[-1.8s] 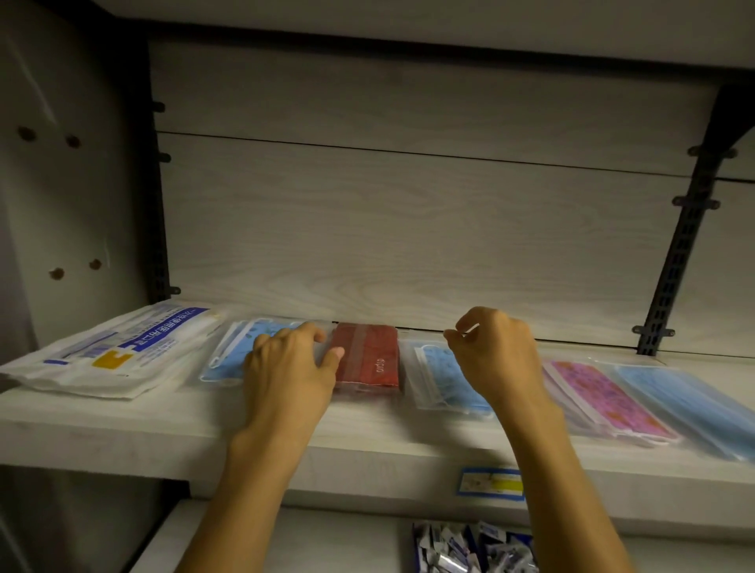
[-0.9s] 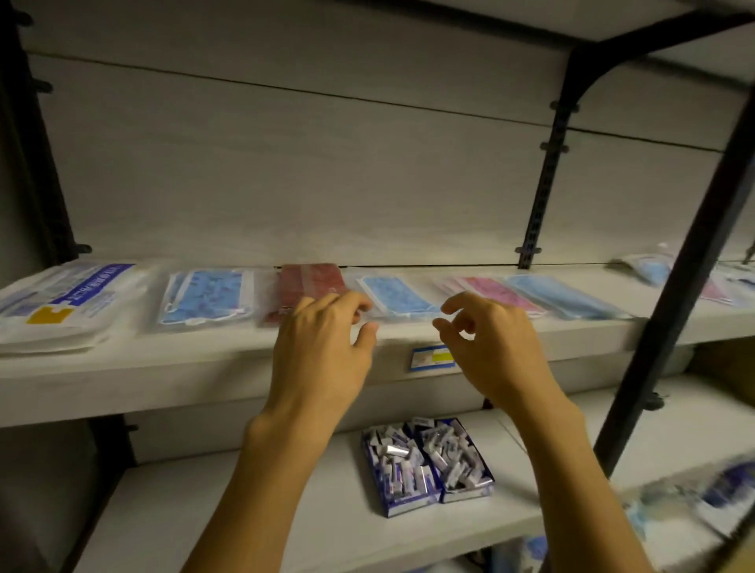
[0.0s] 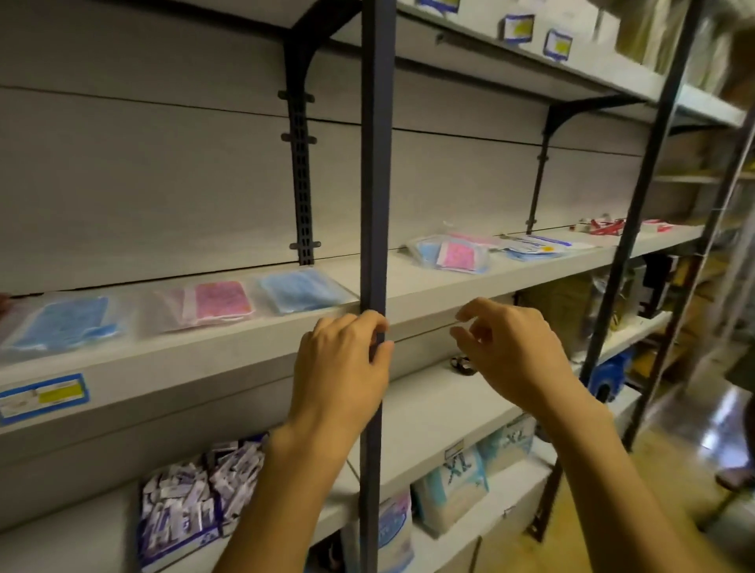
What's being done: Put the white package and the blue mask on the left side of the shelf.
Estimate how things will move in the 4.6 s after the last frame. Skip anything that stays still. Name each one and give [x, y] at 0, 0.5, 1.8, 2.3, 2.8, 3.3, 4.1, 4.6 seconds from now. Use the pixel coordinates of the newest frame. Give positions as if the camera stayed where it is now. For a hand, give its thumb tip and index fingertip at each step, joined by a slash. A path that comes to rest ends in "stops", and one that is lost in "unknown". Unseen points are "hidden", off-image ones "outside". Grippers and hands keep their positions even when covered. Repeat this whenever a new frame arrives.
left hand: [394, 335]/[391, 317] [507, 284]/[503, 272] [587, 259]/[579, 256] [548, 245]/[536, 243] [532, 247]/[521, 256] [522, 245]/[523, 247] [540, 248]/[532, 252] [544, 236]/[535, 234]
right hand: [448, 327]/[452, 314] [544, 296]/[544, 288] [622, 263]/[617, 260] [593, 240]/[589, 238] [565, 240]/[560, 240] [563, 239]/[558, 245] [562, 240]/[556, 245] [570, 237]/[563, 236]

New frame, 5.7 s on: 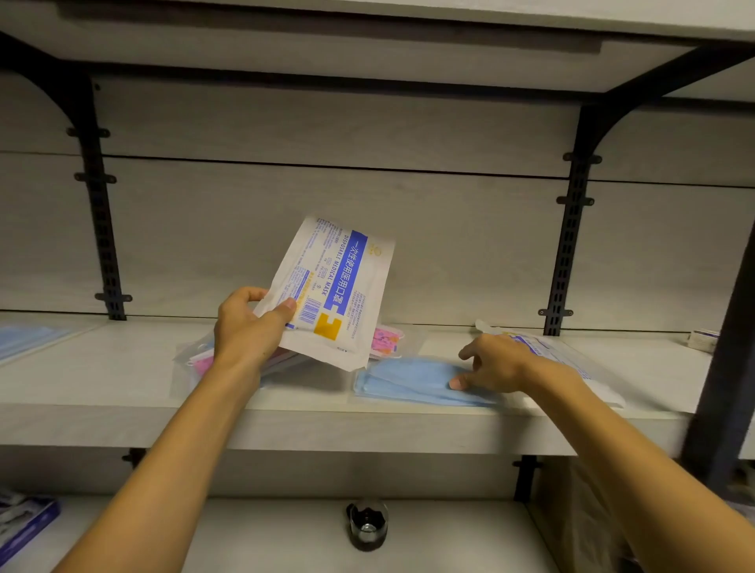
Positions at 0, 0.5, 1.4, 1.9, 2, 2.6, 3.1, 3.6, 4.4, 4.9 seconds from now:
white medical mask package with blue stripe: [330, 292] [338, 291] [365, 293] [349, 314] [345, 309] [175, 326] outside outside outside outside
plain blue mask in clear bag: [425, 382] [425, 382] [476, 375] [509, 360] [520, 339] [369, 367] outside outside outside outside
left hand: [293, 295]/[276, 291] [302, 292]/[285, 291] [333, 305]/[313, 303] [325, 340]/[297, 341] [318, 342]/[290, 340] [98, 377]/[59, 374] outside unknown
right hand: [446, 380]/[459, 349] [448, 371]/[481, 374] [519, 339]/[515, 345] [572, 352]/[564, 297] [583, 317]/[582, 313] [424, 308]/[419, 257] outside outside outside outside

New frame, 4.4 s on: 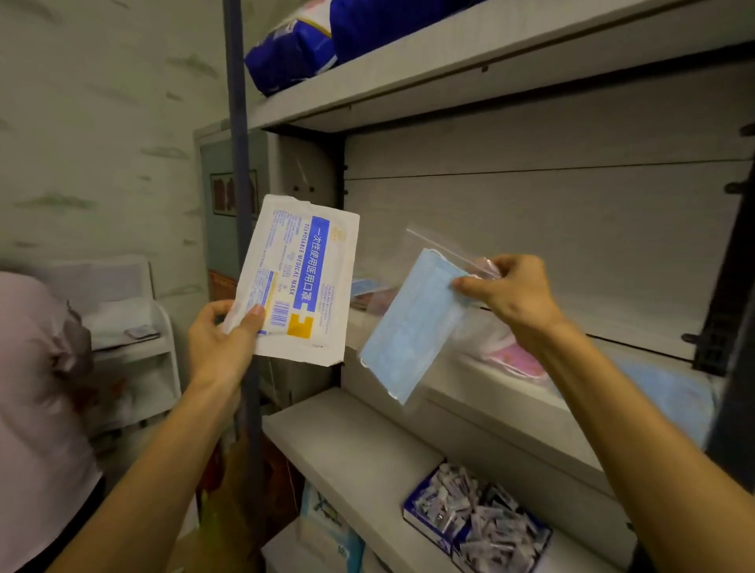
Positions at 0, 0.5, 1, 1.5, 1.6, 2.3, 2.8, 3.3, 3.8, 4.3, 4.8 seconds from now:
white medical mask package with blue stripe: [296, 280] [292, 270] [316, 257] [347, 261] [349, 262] [359, 285] [368, 296] [358, 282] stops
plain blue mask in clear bag: [415, 323] [378, 274] [360, 279] [368, 262] [367, 262] [358, 262] [350, 267] [351, 276] [344, 282] [384, 300] [499, 372]
left hand: [261, 302]/[242, 302] [241, 274]/[228, 273] [247, 250]/[240, 249] [283, 244]/[280, 244] [288, 245]/[285, 245] [296, 256]/[293, 255] [299, 263]/[293, 261] [304, 254]/[304, 245] [315, 254]/[321, 251] [355, 259]/[364, 254] [427, 303]/[438, 296]
right hand: [450, 279]/[465, 279] [403, 232]/[410, 235] [375, 230]/[394, 224] [381, 216]/[399, 216] [380, 217]/[396, 217] [372, 223]/[388, 224] [365, 230]/[382, 232] [376, 239]/[382, 245] [374, 258]/[383, 245] [417, 255]/[447, 256] [565, 290]/[609, 286]

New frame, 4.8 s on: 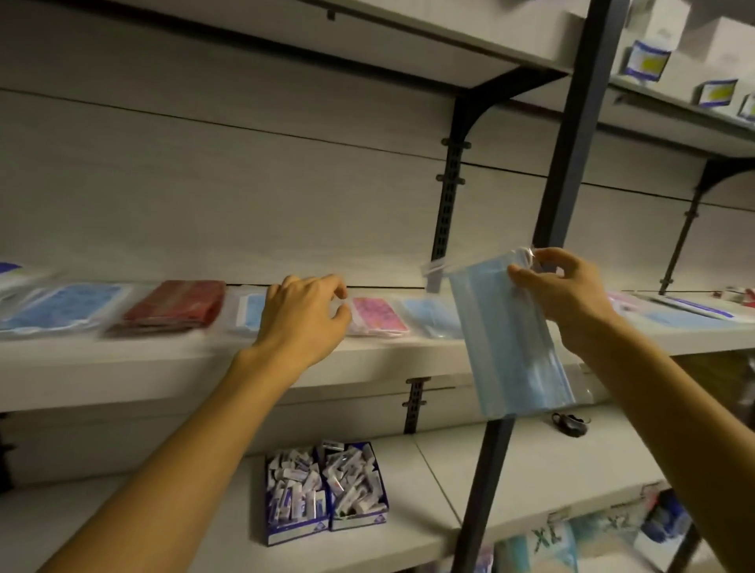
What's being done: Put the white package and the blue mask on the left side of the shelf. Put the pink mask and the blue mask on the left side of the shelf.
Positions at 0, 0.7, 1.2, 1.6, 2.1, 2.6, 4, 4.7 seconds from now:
plain blue mask in clear bag: [508, 336] [456, 312] [447, 312] [437, 315] stops
left hand: [347, 297]/[345, 285] [370, 271]/[368, 264] [367, 265]/[365, 260] [363, 270]/[364, 265] [384, 283]/[384, 276] [446, 321]/[443, 311] [665, 331]/[652, 324] [633, 304]/[625, 301]
right hand: [508, 262]/[516, 254] [450, 254]/[458, 249] [442, 265]/[452, 264] [436, 268]/[449, 267] [417, 279]/[428, 269] [489, 334]/[490, 315] [681, 348]/[681, 333] [684, 310]/[678, 305]

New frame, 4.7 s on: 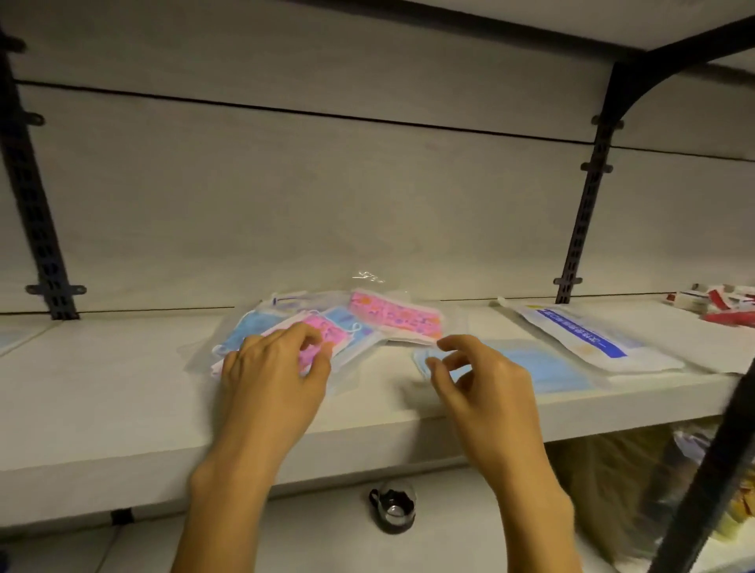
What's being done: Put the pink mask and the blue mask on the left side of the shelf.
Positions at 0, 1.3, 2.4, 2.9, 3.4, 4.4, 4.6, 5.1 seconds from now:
pink patterned mask in clear bag: [319, 336] [332, 347] [400, 282] [416, 290] [414, 289] outside hidden hidden
plain blue mask in clear bag: [537, 369] [537, 369] [496, 368] [529, 329] [587, 294] [311, 431] [130, 558] outside
left hand: [325, 345]/[321, 336] [316, 331]/[310, 316] [384, 282]/[375, 276] [399, 292]/[388, 289] [399, 295]/[383, 292] unknown
right hand: [429, 358]/[432, 343] [502, 342]/[498, 320] [565, 387]/[561, 345] [588, 319]/[585, 316] [645, 242]/[642, 229] [356, 280]/[338, 288] [183, 354]/[186, 376] outside

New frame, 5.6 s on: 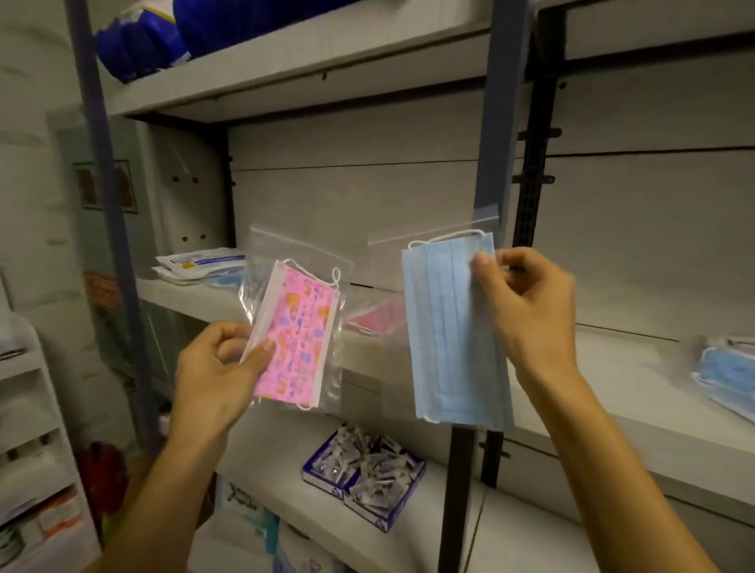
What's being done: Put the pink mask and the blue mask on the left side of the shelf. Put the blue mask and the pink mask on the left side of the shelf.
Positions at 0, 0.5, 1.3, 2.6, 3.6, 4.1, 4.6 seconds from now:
pink patterned mask in clear bag: [295, 336] [310, 301] [362, 293] [368, 313] stops
plain blue mask in clear bag: [455, 331] [371, 303] [353, 302] [437, 314] [436, 330] stops
left hand: [274, 336]/[261, 333] [292, 301]/[278, 292] [346, 288]/[338, 279] [351, 296]/[360, 282] [311, 312]/[321, 301] [341, 328]/[354, 312] [456, 434]/[473, 407]
right hand: [482, 251]/[481, 262] [406, 237]/[411, 245] [391, 248]/[399, 254] [461, 265]/[473, 276] [340, 307]/[362, 297] [385, 344]/[409, 331] [534, 472]/[568, 454]

